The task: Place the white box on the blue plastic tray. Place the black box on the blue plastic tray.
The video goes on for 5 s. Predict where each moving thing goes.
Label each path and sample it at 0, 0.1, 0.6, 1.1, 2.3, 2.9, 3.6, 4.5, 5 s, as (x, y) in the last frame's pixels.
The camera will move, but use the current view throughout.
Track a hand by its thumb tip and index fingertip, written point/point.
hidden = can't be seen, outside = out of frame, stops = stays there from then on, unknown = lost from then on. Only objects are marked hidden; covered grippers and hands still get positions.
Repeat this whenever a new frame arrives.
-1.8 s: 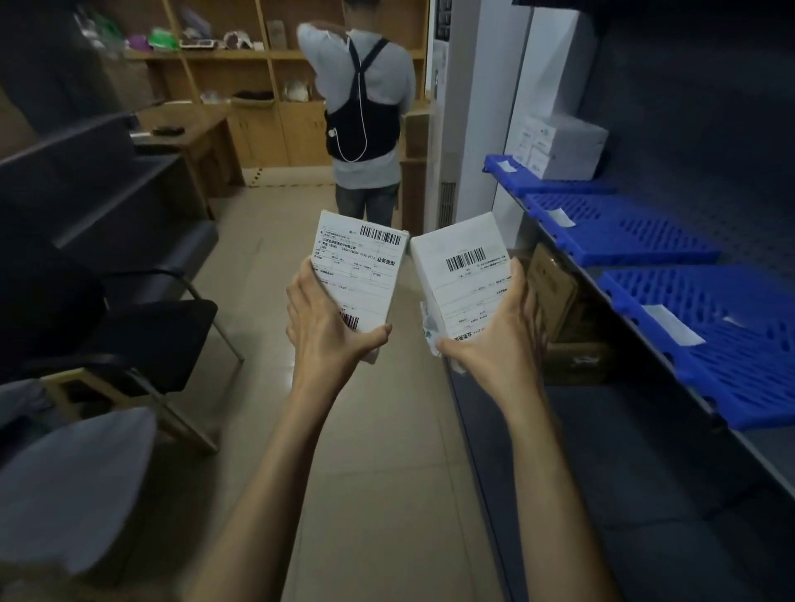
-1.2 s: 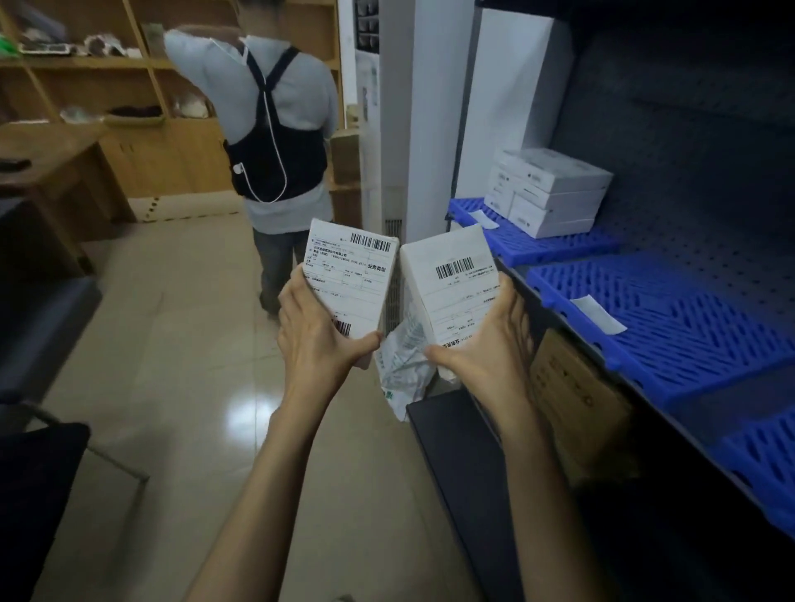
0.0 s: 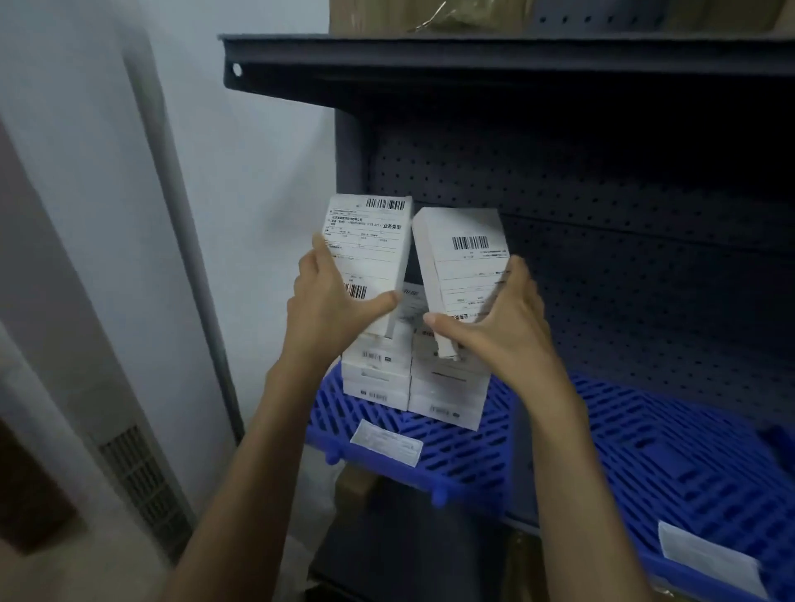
white box with shipping label: (368, 252) (374, 251) (401, 289) (403, 292) (391, 299) stops
white box with shipping label: (465, 267) (461, 267) (456, 296) (457, 303) (479, 322) stops
left hand: (402, 295)/(327, 234) (405, 286)/(340, 229) (405, 284)/(390, 265) (398, 287)/(400, 274) (475, 318)/(492, 297) outside unknown
right hand: (422, 317)/(512, 248) (422, 306)/(507, 252) (426, 293)/(488, 288) (457, 296)/(475, 296) (573, 356)/(588, 339) unknown

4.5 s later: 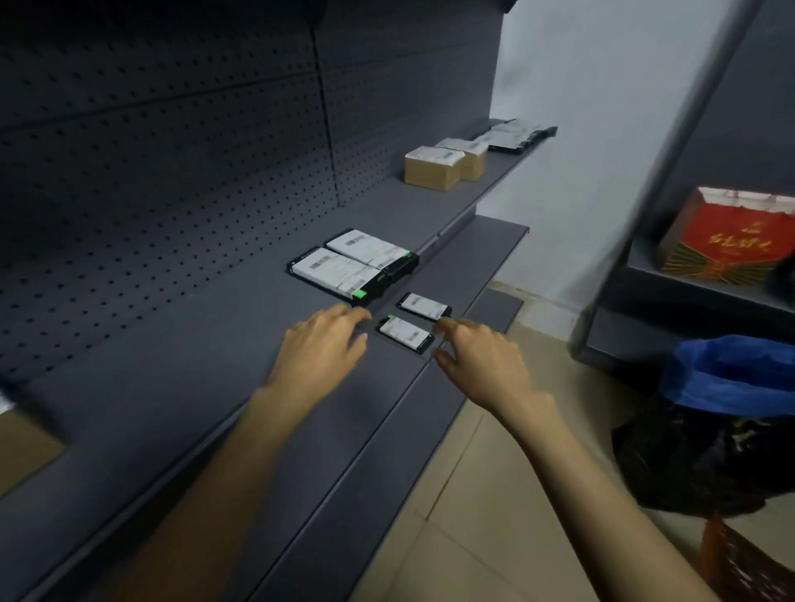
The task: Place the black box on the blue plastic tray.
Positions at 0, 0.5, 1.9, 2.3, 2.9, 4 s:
flat black box with white label: (333, 273) (333, 262) (305, 266) (272, 395) hidden hidden
flat black box with white label: (370, 252) (367, 246) (332, 241) (274, 326) hidden hidden
left hand: (364, 330)/(369, 309) (355, 272)/(345, 258) (343, 279)/(300, 287) (333, 373)/(284, 430) unknown
right hand: (436, 345)/(436, 325) (384, 262)/(385, 238) (367, 255)/(354, 219) (335, 336)/(294, 291) outside unknown

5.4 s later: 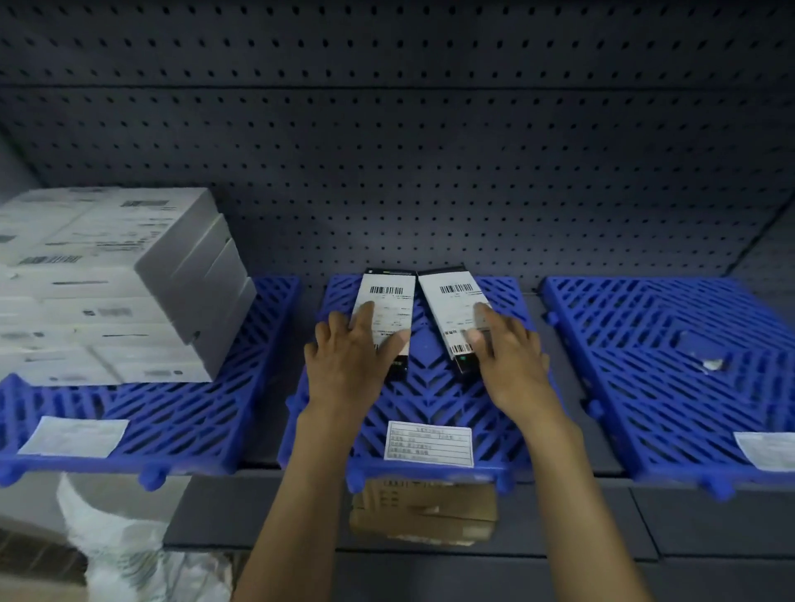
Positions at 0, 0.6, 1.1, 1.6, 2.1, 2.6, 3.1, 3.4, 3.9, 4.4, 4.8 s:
left hand: (403, 328)/(364, 293) (411, 336)/(378, 299) (475, 382)/(482, 339) outside outside outside outside outside outside outside outside
right hand: (472, 328)/(483, 301) (459, 338)/(476, 311) (540, 424)/(549, 389) outside unknown

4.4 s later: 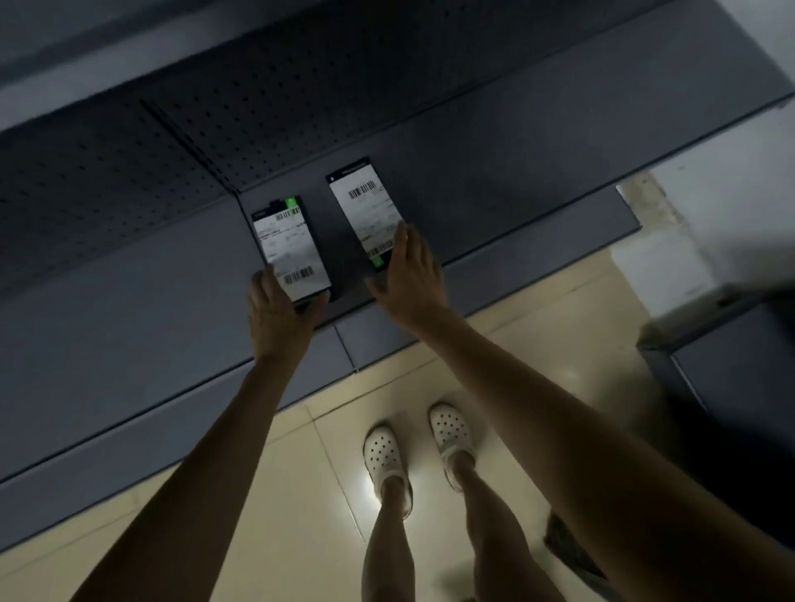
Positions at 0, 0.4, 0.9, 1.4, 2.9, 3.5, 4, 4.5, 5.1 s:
flat black box with label and green corner: (291, 252) (289, 249) (243, 377) outside hidden hidden hidden hidden hidden
flat black box with white label: (368, 211) (362, 214) (332, 305) outside hidden hidden hidden hidden hidden
left hand: (325, 296)/(274, 269) (335, 282)/(270, 270) (306, 429)/(223, 412) outside unknown
right hand: (365, 275)/(408, 220) (362, 262)/(408, 204) (355, 373)/(370, 295) outside unknown

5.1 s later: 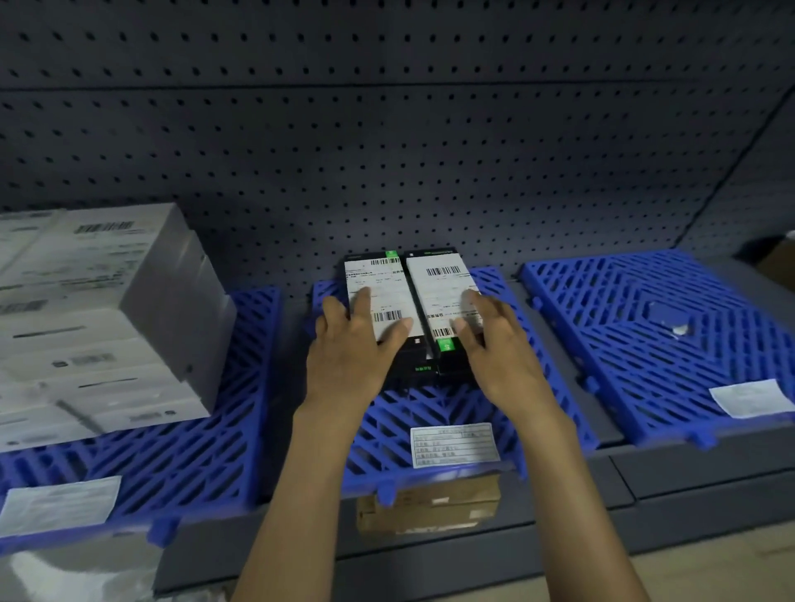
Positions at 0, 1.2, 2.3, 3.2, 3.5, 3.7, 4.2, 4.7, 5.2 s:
flat black box with label and green corner: (384, 302) (405, 308) hidden hidden hidden hidden hidden hidden hidden
flat black box with white label: (445, 298) (466, 307) stops
left hand: (408, 314)/(364, 280) (449, 316)/(431, 282) outside outside outside outside outside outside outside
right hand: (456, 315)/(470, 288) (522, 345)/(528, 311) unknown

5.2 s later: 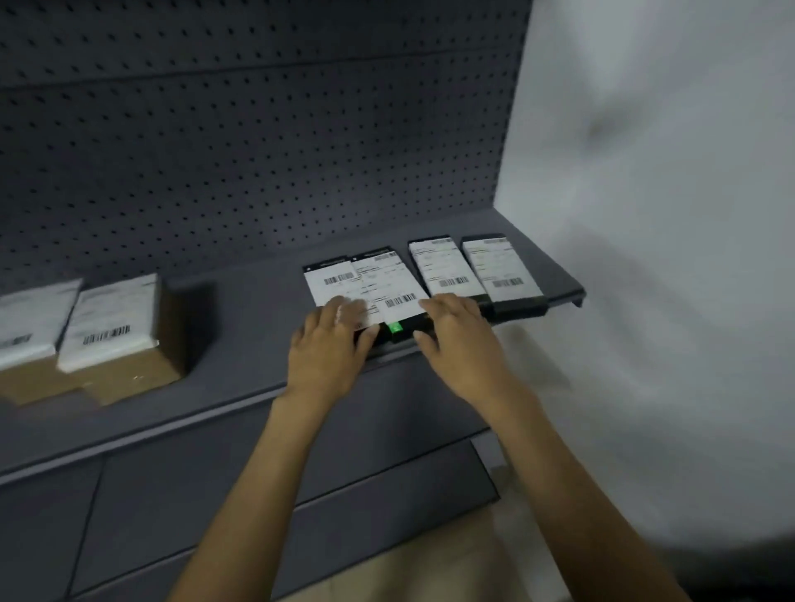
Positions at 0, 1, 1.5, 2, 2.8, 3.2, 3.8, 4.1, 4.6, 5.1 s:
flat black box with white label: (338, 293) (286, 299) (187, 247) outside hidden hidden hidden hidden hidden hidden
flat black box with white label: (393, 290) (357, 282) (286, 231) (82, 348) hidden hidden hidden hidden hidden hidden
left hand: (373, 329)/(359, 301) (313, 320)/(251, 297) (233, 285)/(127, 251) (31, 499)/outside unknown
right hand: (417, 328)/(424, 297) (336, 310)/(385, 265) (277, 269)/(305, 208) (114, 408)/(98, 301) unknown

